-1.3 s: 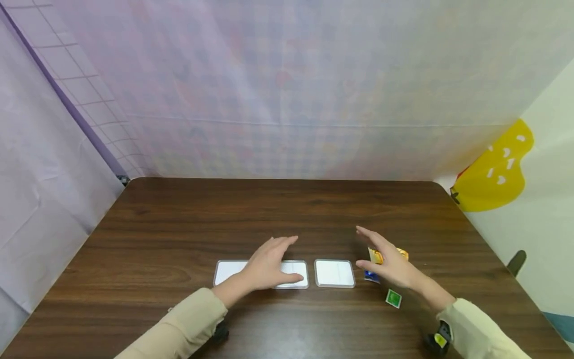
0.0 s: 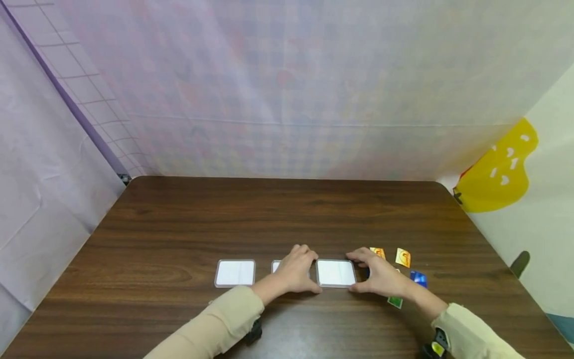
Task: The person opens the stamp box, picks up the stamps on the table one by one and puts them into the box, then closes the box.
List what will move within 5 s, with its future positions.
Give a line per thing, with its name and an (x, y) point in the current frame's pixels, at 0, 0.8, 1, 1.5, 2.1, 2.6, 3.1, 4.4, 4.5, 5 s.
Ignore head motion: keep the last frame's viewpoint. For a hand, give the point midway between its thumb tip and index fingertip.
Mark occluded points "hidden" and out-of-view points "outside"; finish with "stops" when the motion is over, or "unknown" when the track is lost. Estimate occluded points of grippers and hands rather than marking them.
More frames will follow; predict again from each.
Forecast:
clear plastic box lid: (336, 273) (337, 272) (336, 272) (338, 270) (339, 246) (335, 239) stops
left hand: (326, 271) (328, 272) (328, 272) (328, 272) (328, 272) (328, 272) (328, 272) (324, 268) (319, 268) (294, 266)
right hand: (352, 269) (353, 272) (353, 271) (355, 267) (357, 246) (353, 238) (350, 238) (344, 241) (342, 243) (327, 253)

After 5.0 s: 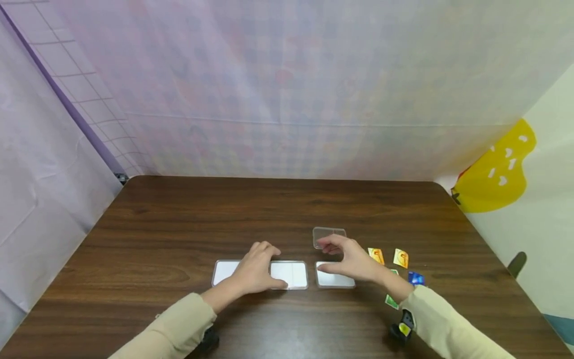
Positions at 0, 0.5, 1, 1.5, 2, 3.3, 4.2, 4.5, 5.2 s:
clear plastic box lid: (288, 274) (288, 274) (286, 274) (286, 274) (287, 273) (291, 240) (286, 240) stops
left hand: (292, 266) (283, 274) (281, 273) (280, 273) (280, 273) (280, 273) (280, 273) stops
right hand: (325, 253) (310, 263) (306, 270) (305, 272) (305, 271) (310, 239) (303, 238) stops

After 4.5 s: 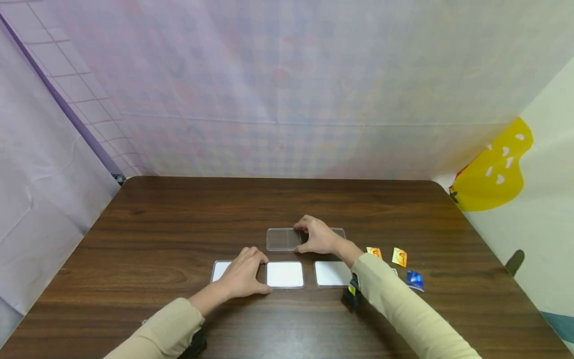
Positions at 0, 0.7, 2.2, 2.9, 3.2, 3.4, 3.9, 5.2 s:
clear plastic box lid: (227, 272) (227, 272) (231, 275) (231, 275) (231, 274) (230, 274) (231, 273) (233, 241)
left hand: (279, 273) (278, 269) (227, 275) stops
right hand: (301, 237) (301, 240) (255, 273) (255, 272) (255, 272) (254, 272) (253, 272) (255, 239)

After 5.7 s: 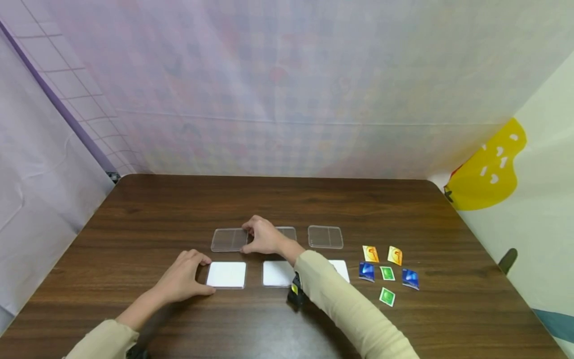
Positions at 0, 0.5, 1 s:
right hand: (251, 237) (251, 236) (267, 235)

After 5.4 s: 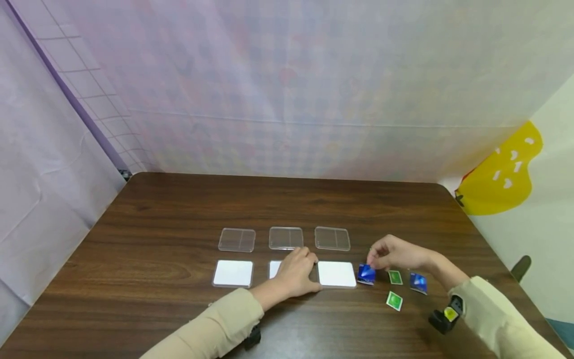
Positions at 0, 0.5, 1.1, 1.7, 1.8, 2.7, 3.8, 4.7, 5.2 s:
blue stamp: (367, 273) (353, 270) (333, 269) stops
right hand: (375, 262) (362, 260) (343, 260) (338, 260) (338, 261) (339, 260) (373, 263) (426, 275) (426, 280)

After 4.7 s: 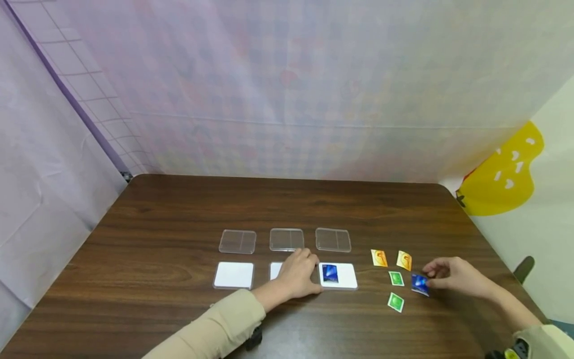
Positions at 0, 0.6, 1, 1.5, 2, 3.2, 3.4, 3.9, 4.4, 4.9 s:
blue stamp: (420, 284) (420, 284) (421, 284) (420, 284) (420, 285) (424, 281) (421, 277) (408, 268) (386, 265) (365, 267)
right hand: (428, 276) (427, 282) (428, 282) (427, 279) (430, 277) (437, 270) (434, 267) (420, 258) (398, 255) (378, 257)

